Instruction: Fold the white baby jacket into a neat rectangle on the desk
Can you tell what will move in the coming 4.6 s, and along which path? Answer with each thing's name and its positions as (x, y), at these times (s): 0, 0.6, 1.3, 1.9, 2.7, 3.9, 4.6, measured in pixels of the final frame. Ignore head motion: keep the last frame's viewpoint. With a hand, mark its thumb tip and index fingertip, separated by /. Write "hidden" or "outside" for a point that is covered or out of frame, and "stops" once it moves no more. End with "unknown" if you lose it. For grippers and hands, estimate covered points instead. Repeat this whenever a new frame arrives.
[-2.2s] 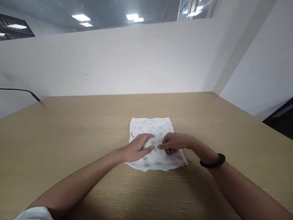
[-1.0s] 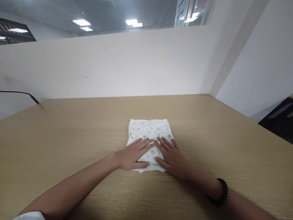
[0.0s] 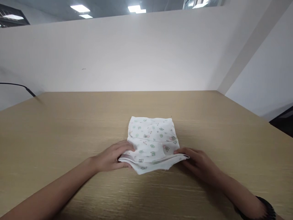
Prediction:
white patterned baby jacket: (152, 144) (153, 149) (154, 153) (150, 143) (151, 142) (153, 141) (153, 141)
left hand: (131, 164)/(136, 153) (129, 158)/(138, 156) (131, 159)/(136, 155) (132, 142)/(131, 136) (133, 137)/(126, 130) (134, 147)/(131, 132) (132, 148)/(131, 140)
right hand: (181, 159)/(175, 157) (181, 160)/(169, 150) (183, 160)/(175, 156) (174, 140)/(179, 148) (177, 139)/(176, 137) (168, 149)/(169, 136) (176, 144)/(180, 135)

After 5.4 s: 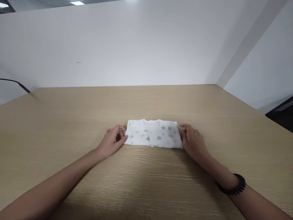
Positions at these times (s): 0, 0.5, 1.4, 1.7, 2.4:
left hand: (127, 136)/(124, 133) (139, 166)/(146, 143) (131, 143)/(123, 147) stops
right hand: (184, 131)/(181, 127) (166, 149)/(159, 134) (182, 145)/(188, 150) (181, 144)/(186, 149) (182, 143)/(187, 149)

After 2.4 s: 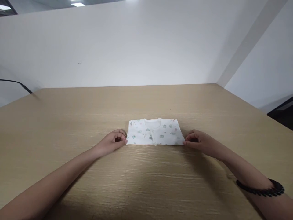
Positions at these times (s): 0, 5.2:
white patterned baby jacket: (154, 133) (157, 198)
left hand: (130, 140)/(124, 145) (147, 193)/(148, 203)
right hand: (182, 142)/(187, 148) (156, 207)/(155, 207)

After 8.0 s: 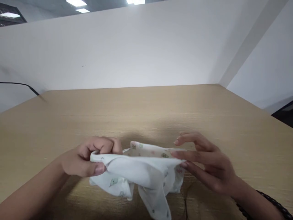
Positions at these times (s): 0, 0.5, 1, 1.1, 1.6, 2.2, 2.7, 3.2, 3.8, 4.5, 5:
white patterned baby jacket: (144, 171) (157, 192) (155, 156) (152, 153) (148, 138) (149, 138) (150, 145) (151, 143) stops
left hand: (106, 168)/(95, 160) (74, 194)/(66, 187) (106, 114)/(106, 118) (114, 118)/(106, 110) (122, 136)/(122, 124) (137, 159)/(138, 162) (145, 130)/(143, 133) (145, 126)/(146, 127) (151, 124)/(151, 125) stops

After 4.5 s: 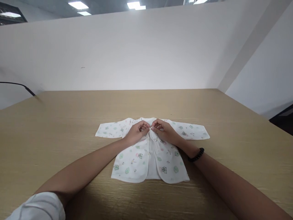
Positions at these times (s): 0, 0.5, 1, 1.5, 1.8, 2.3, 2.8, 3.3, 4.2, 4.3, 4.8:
left hand: (151, 129)/(150, 128) (150, 129)/(151, 129) (151, 129)/(151, 130) (150, 130)/(152, 131) (149, 131)/(152, 130) (150, 130)/(148, 131) (150, 130)/(149, 131) (148, 131)/(152, 133) (148, 140)/(148, 142) (148, 140)/(148, 142) (151, 139)/(149, 141)
right hand: (153, 129)/(153, 129) (152, 130)/(152, 131) (152, 130)/(152, 133) (152, 129)/(151, 131) (152, 130)/(151, 132) (153, 131)/(151, 132) (152, 132)/(151, 132) (145, 143)/(149, 139) (157, 137)/(159, 140) (156, 138)/(158, 140) (154, 139)/(153, 141)

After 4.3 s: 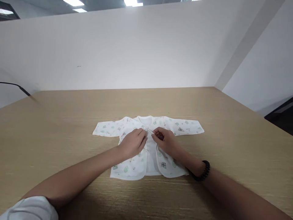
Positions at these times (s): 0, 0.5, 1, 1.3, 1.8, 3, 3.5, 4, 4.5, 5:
left hand: (146, 139)/(145, 140) (149, 137)/(146, 139) (147, 138)/(147, 139) (149, 137)/(147, 138) (147, 138)/(147, 137) (151, 156)/(151, 156) (151, 149)/(143, 157) (152, 154)/(145, 159) (151, 153)/(146, 158) (150, 153)/(147, 159)
right hand: (153, 136)/(155, 138) (151, 138)/(150, 139) (150, 139)/(149, 139) (151, 139)/(150, 141) (151, 136)/(151, 139) (164, 160)/(164, 164) (159, 157)/(158, 159) (159, 161)/(160, 163) (156, 156)/(157, 160) (155, 156)/(155, 159)

